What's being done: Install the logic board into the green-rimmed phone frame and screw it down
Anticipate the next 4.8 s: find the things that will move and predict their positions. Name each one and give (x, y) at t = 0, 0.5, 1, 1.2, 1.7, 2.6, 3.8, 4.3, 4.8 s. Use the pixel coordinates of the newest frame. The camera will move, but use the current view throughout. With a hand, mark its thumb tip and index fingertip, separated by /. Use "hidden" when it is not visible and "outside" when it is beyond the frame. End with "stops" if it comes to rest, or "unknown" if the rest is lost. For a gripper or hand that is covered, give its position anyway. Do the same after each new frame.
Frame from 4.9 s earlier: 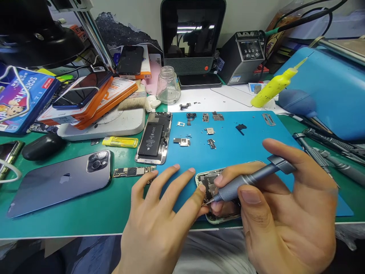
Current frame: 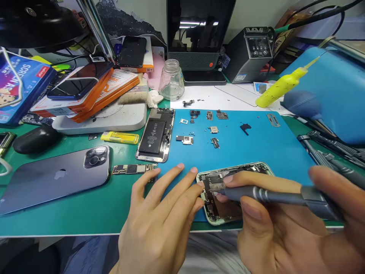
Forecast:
gray precision screwdriver: (268, 196) (250, 192) (235, 188) (228, 187) (227, 189) (260, 194) (252, 191) (257, 188) (254, 187)
left hand: (180, 197)/(203, 186) (183, 196)/(203, 183) (162, 202)/(188, 184) (137, 208)/(171, 229) (161, 205)/(186, 216) (211, 214)/(210, 211) (191, 206)/(207, 215) (208, 213)/(212, 200) (208, 215)/(210, 205)
right hand: (230, 194)/(275, 157) (217, 194)/(236, 161) unknown

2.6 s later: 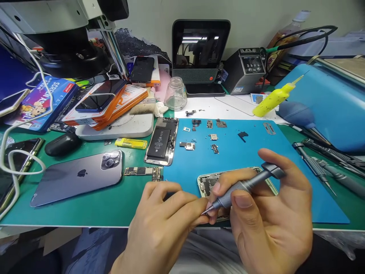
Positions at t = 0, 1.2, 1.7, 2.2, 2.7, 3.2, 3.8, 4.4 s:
gray precision screwdriver: (244, 188) (238, 186) (243, 184) (241, 184) (240, 182) stops
left hand: (209, 208)/(209, 208) (192, 202)/(206, 212) (206, 208)/(210, 198) (206, 209)/(209, 203) (207, 206)/(207, 205) (208, 209)/(207, 209) (205, 205)/(207, 201) (199, 204)/(207, 202)
right hand: (237, 183)/(264, 153) (231, 178)/(252, 153) (239, 173)/(258, 148) (235, 174)/(258, 147) stops

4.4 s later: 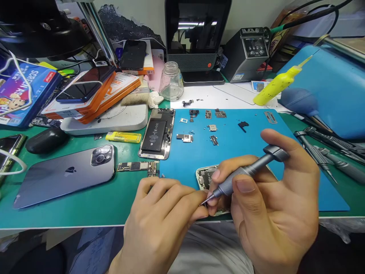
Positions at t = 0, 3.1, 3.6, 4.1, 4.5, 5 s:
gray precision screwdriver: (244, 174) hidden (254, 239) (251, 174) (249, 139) (280, 142)
green-rimmed phone frame: (230, 188) (232, 186) (235, 186) (243, 190) (232, 180) (241, 178)
left hand: (199, 199)/(206, 196) (202, 195)/(195, 173) (207, 199)/(196, 175) (226, 213)/(209, 176) (219, 188)/(214, 176) (213, 187)/(210, 172)

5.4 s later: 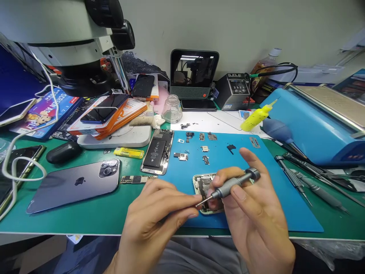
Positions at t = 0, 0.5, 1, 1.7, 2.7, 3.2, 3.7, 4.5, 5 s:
gray precision screwdriver: (231, 186) (227, 185) (227, 186) (261, 180) (217, 191) (224, 193) (207, 182) (216, 181) (339, 179)
green-rimmed phone frame: (216, 193) (213, 192) (214, 193) (222, 194) (226, 189) (230, 189) (223, 196) (225, 198) (233, 196)
left hand: (194, 202)/(203, 200) (197, 204)/(203, 208) (193, 203)/(205, 206) (213, 208)/(191, 173) (199, 204)/(202, 179) (206, 211)/(210, 181) (197, 204)/(203, 181) (196, 205)/(202, 183) (194, 210)/(200, 178)
right hand: (235, 178)/(238, 150) (232, 179)/(235, 151) (230, 179)/(232, 152) (260, 174)/(279, 151) (213, 199)/(225, 170) (218, 202)/(225, 173) (211, 190)/(219, 162) (209, 177)/(214, 172) (337, 163)/(317, 142)

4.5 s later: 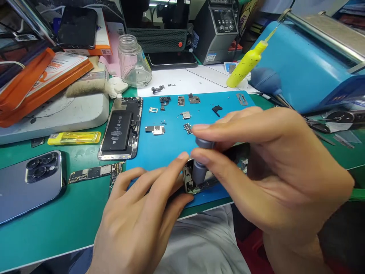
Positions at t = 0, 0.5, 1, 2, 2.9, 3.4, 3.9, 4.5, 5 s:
gray precision screwdriver: (201, 156) outside (300, 130) (294, 131) stops
green-rimmed phone frame: (216, 169) (225, 164) (223, 167) (214, 168) stops
logic board with flex cable: (97, 173) (97, 173) (97, 173) (103, 167) (214, 174) (209, 155) (216, 153) (210, 159) (207, 155)
left hand: (180, 185)/(185, 157) (179, 189)/(182, 151) (201, 193)/(189, 147) (82, 180)/(90, 160) (214, 171)/(210, 163) (207, 155)/(204, 146) (210, 151)/(215, 149) (212, 157)/(209, 156) (204, 155)/(208, 155)
right hand: (191, 148)/(198, 138) outside/(364, 56) (288, 125)/(282, 111) unknown

